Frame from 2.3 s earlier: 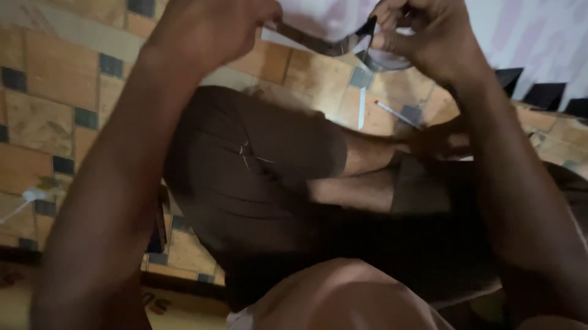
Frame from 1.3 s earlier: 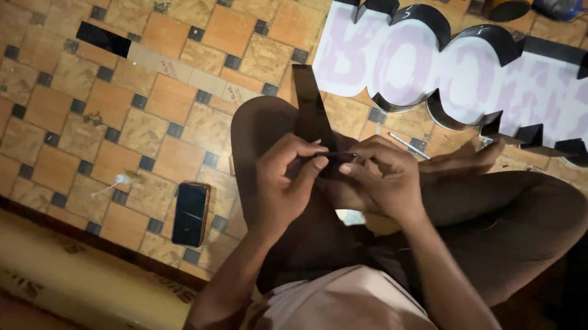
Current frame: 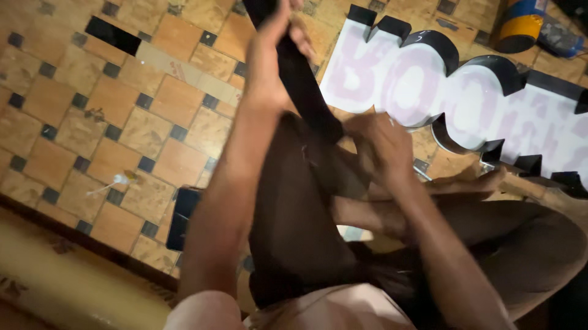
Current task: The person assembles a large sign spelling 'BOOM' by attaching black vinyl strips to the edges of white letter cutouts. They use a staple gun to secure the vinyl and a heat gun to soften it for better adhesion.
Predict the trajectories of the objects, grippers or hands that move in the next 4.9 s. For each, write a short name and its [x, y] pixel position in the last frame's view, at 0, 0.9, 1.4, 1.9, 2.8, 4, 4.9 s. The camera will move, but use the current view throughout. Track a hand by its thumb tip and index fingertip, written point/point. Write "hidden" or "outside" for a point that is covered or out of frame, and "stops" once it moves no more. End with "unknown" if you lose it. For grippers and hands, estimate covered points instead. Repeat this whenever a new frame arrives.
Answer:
long black strip with a curved end: [292, 66] [301, 90] [253, 100] [259, 92] [262, 75] [316, 88] [301, 87]
left hand: [282, 6]/[293, 17] [286, 79]/[283, 65] [277, 85]/[262, 76] [281, 86]/[274, 81] [282, 70]/[274, 67] [302, 78]/[297, 67] [289, 79]/[286, 68]
right hand: [351, 139]/[350, 132] [278, 77]/[286, 49] [276, 84]/[279, 69] [339, 124]/[338, 118] [320, 127]/[319, 116] [306, 120]/[308, 105] [308, 120]/[305, 113]

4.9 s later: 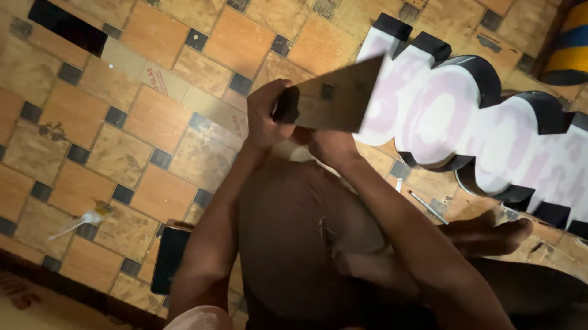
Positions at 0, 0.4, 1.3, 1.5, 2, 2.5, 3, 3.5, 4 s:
long black strip with a curved end: [308, 104] [324, 108] [207, 42] [248, 73] [293, 99] [289, 105] [286, 102] [289, 95] [306, 117]
left hand: [296, 101]/[294, 87] [301, 97]/[298, 86] [232, 32]/[250, 55] [277, 55]/[290, 81] [315, 84]/[323, 101] [314, 89]/[324, 96] [313, 88]/[322, 98] [319, 76]/[311, 82] [363, 131]/[377, 111]
right hand: [312, 137]/[309, 127] [351, 269]/[357, 264] [369, 187]/[404, 144] [383, 173]/[427, 143] [416, 162]/[439, 142] [417, 156]/[433, 135] [415, 161]/[426, 137] [409, 146]/[417, 123] [399, 137]/[397, 119]

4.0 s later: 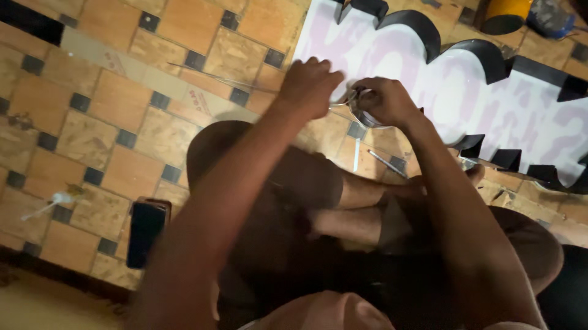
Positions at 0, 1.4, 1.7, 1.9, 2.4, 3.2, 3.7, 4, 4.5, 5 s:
long black strip with a curved end: [266, 92] [285, 101] [287, 104] [289, 105] [292, 101] [254, 252] [266, 276] [267, 276] [257, 269] [262, 265]
right hand: [359, 104]/[356, 86] [361, 110]/[359, 104] [360, 109]/[357, 102] [359, 108]/[359, 104] [356, 112]/[363, 87] [359, 255]/[379, 235] [392, 246]/[392, 232] [394, 247]/[393, 233] [375, 240]/[390, 220] [392, 226]/[393, 210]

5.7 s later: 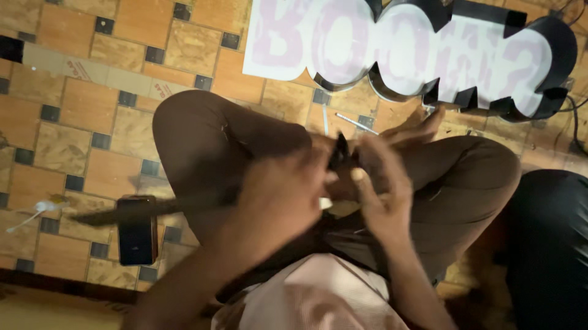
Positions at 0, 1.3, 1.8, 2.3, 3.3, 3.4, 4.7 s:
long black strip with a curved end: [216, 198] [211, 55] [219, 63] [240, 74] [236, 87] [236, 89] [234, 53]
left hand: [317, 180]/[320, 154] [272, 67]/[290, 48] [288, 65]/[292, 56] [316, 77]/[322, 68] [326, 81]/[322, 72] [325, 81]/[322, 73] [312, 34]/[301, 29]
right hand: [362, 165]/[379, 136] [446, 5]/outside [363, 96]/[357, 78] [344, 62]/[346, 49] [348, 51]/[344, 51] [347, 52]/[344, 51] outside

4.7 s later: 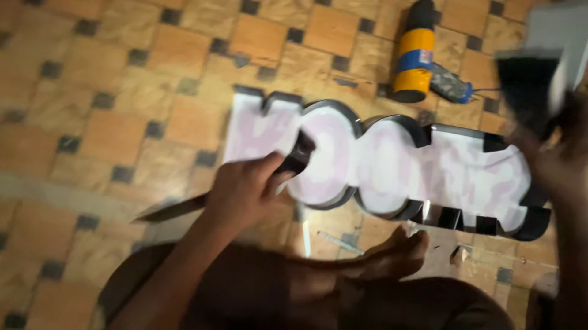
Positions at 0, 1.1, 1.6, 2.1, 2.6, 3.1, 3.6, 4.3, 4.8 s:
long black strip with a curved end: [204, 202] [202, 245] [205, 252] [197, 208] [165, 154] [153, 157] [179, 179] [167, 153] [175, 149]
black hair straightener: [535, 101] [354, 219] [366, 219] [433, 147] [492, 49] [483, 49] stops
yellow and blue heat gun: [415, 58] [415, 58] [415, 58] [415, 58] [415, 58] [413, 57] [470, 71] [421, 219] [424, 232]
left hand: [289, 176]/[278, 170] [314, 209]/[301, 202] [318, 221]/[296, 218] [281, 178]/[287, 168] [274, 171]/[292, 143] [271, 168]/[287, 137] [254, 137]/[250, 130] [244, 150]/[245, 135] [241, 161]/[240, 150]
right hand: [504, 128]/[543, 108] [384, 191]/[416, 171] [392, 195]/[427, 182] [423, 164]/[465, 136] [478, 76]/[497, 62] [429, 95]/[434, 66] [440, 105]/[452, 96] [403, 191]/[403, 180] [389, 200]/[395, 194]

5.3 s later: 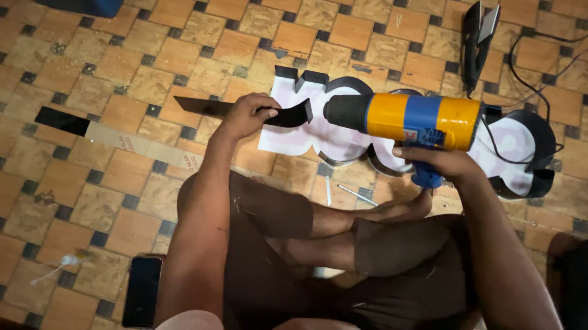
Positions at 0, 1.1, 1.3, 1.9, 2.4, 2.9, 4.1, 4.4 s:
yellow and blue heat gun: [413, 117] [407, 122] [408, 122] [409, 122] [406, 124] stops

